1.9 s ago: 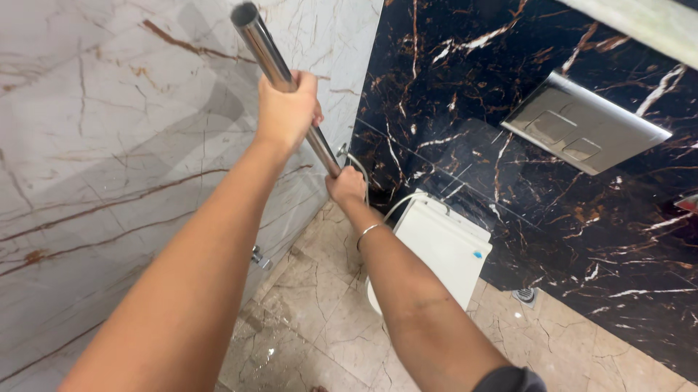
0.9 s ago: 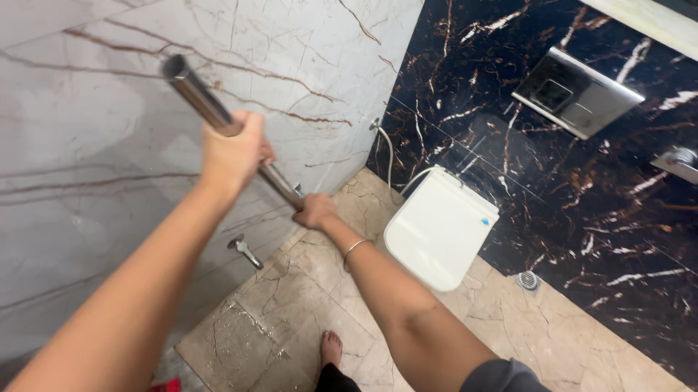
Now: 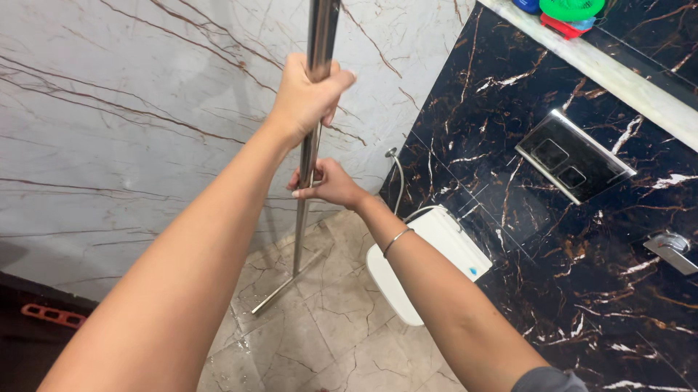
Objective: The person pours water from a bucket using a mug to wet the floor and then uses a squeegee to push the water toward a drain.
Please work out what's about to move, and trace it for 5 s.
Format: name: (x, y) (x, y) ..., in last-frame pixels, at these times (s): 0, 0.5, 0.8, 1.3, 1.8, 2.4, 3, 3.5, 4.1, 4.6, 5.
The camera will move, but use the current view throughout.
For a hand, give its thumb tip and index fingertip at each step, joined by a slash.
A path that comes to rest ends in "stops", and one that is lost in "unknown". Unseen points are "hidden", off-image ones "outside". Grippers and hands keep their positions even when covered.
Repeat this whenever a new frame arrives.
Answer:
long-handled steel floor squeegee: (309, 158) (336, 141) (356, 195) (448, 242) (450, 333) (423, 246) (422, 228) (505, 323) outside outside (359, 372)
left hand: (354, 72)/(330, 97) (372, 135)/(345, 154) (386, 192)/(361, 203) (485, 250)/(464, 260) (532, 280)/(518, 293) (455, 256)/(436, 254) (465, 231)/(449, 232) (604, 307)/(583, 305) (686, 385)/(662, 378) (519, 348)/(491, 359) (394, 345)/(379, 353)
right hand: (294, 195)/(293, 184) (295, 191)/(300, 181) (315, 196)/(318, 197) (392, 266)/(396, 254) (406, 289)/(410, 281) (384, 243)/(384, 232) (392, 215)/(394, 217) (479, 282)/(481, 277) (547, 376)/(558, 386) outside/(400, 360) (321, 368)/(319, 343)

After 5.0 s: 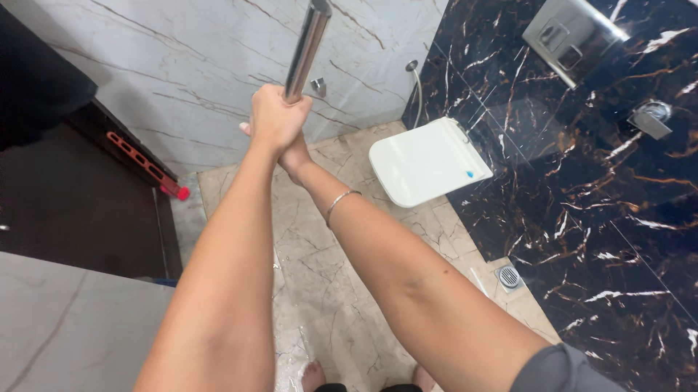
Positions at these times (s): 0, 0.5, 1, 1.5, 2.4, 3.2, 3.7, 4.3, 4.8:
long-handled steel floor squeegee: (284, 136) (471, 140) outside (589, 204) (311, 92) (247, 62) (261, 72) (318, 65) (415, 58)
left hand: (303, 101)/(294, 112) (530, 118)/(512, 123) outside outside/(685, 146) (330, 127)/(309, 103) (254, 116)/(252, 112) (272, 115)/(260, 116) (315, 91)/(312, 94) (411, 84)/(408, 90)
right hand: (255, 128)/(261, 121) (447, 132)/(449, 127) outside (596, 149)/(598, 147) outside/(321, 29) outside outside/(265, 14) outside/(341, 0) outside

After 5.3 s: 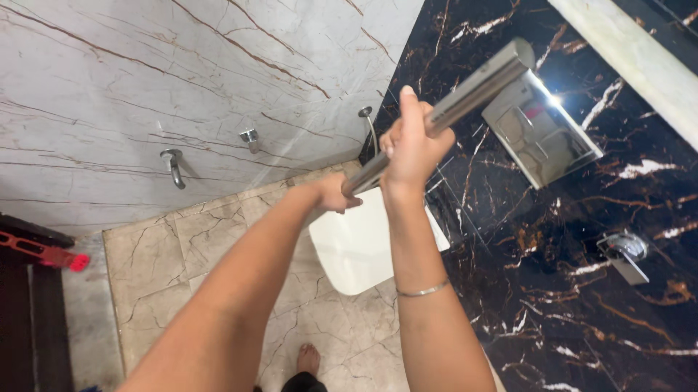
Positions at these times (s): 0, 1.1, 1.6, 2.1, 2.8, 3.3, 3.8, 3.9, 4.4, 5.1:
long-handled steel floor squeegee: (362, 179) (333, 315) outside outside outside (368, 349) (366, 328) (376, 333) (408, 347) (430, 354)
left hand: (359, 206)/(346, 206) (325, 300)/(336, 291) outside/(464, 378) outside outside outside (373, 348)/(374, 345) (378, 344)/(380, 342) (408, 361)/(408, 349) (437, 387)/(439, 377)
right hand: (408, 91)/(410, 134) (381, 328)/(370, 365) outside outside outside outside outside outside outside outside

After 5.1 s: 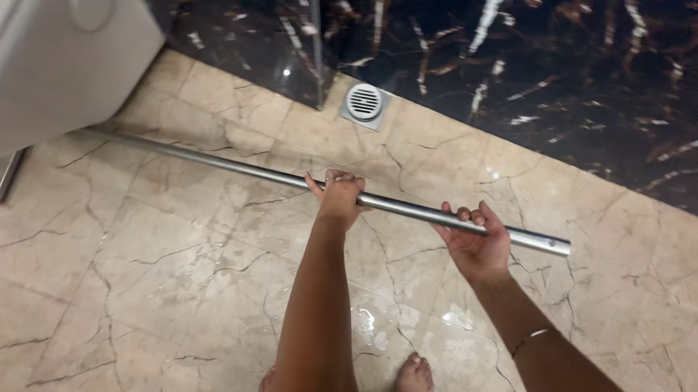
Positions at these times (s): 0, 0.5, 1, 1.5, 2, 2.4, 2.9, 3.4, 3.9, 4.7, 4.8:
long-handled steel floor squeegee: (316, 185) (385, 215) (544, 258) outside hidden hidden hidden hidden hidden hidden hidden
left hand: (368, 213)/(360, 199) (459, 248)/(452, 234) (615, 291)/(612, 274) outside outside unknown
right hand: (483, 202)/(481, 223) (626, 243)/(645, 269) outside outside unknown

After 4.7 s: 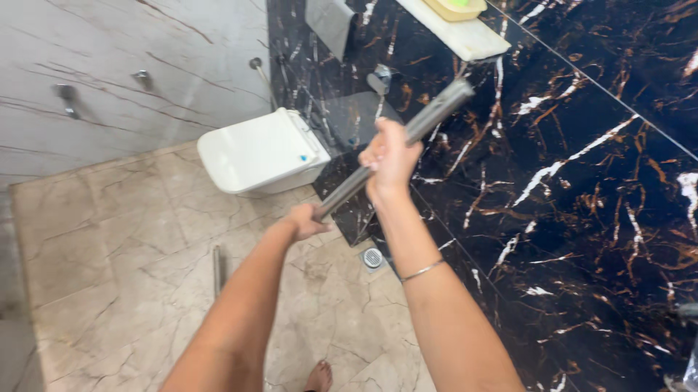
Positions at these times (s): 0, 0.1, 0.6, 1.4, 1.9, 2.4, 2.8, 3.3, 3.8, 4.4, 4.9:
long-handled steel floor squeegee: (333, 203) (283, 209) (84, 272) (259, 200) (405, 181) (398, 170) (353, 152) (311, 161) (339, 207) (441, 286) (449, 286)
left hand: (330, 230)/(318, 221) (290, 233)/(277, 222) (104, 280)/(96, 258) (272, 212)/(261, 209) (406, 199)/(400, 193) (401, 198)/(397, 198) (348, 186)/(345, 186) (306, 181)/(312, 177) (344, 225)/(350, 214) (426, 302)/(432, 300) (429, 294)/(436, 304)
right hand: (382, 119)/(388, 144) (322, 126)/(332, 150) (40, 209)/(66, 231) (264, 133)/(278, 150) (428, 104)/(452, 119) (418, 84)/(438, 107) (392, 71)/(390, 102) (339, 116)/(335, 141) (377, 173)/(366, 198) (527, 255)/(528, 293) (531, 234)/(536, 277)

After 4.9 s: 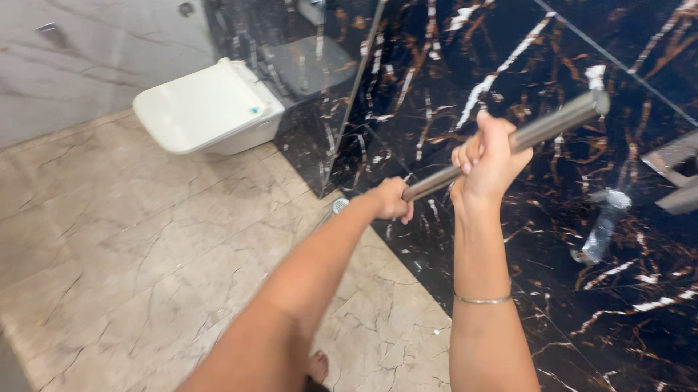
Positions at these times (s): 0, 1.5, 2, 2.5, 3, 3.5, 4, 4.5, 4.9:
long-handled steel floor squeegee: (420, 189) (196, 138) (387, 143) (416, 163) (461, 165) (538, 223) outside outside outside
left hand: (404, 209)/(410, 217) (216, 165)/(225, 162) (389, 170)/(393, 170) (403, 193)/(406, 195) (424, 213)/(430, 221) (527, 288)/(513, 292) outside outside outside
right hand: (485, 115)/(490, 153) (156, 24)/(186, 47) (419, 40)/(436, 68) (465, 84)/(470, 110) (503, 73)/(515, 105) (629, 114)/(634, 159) outside outside outside

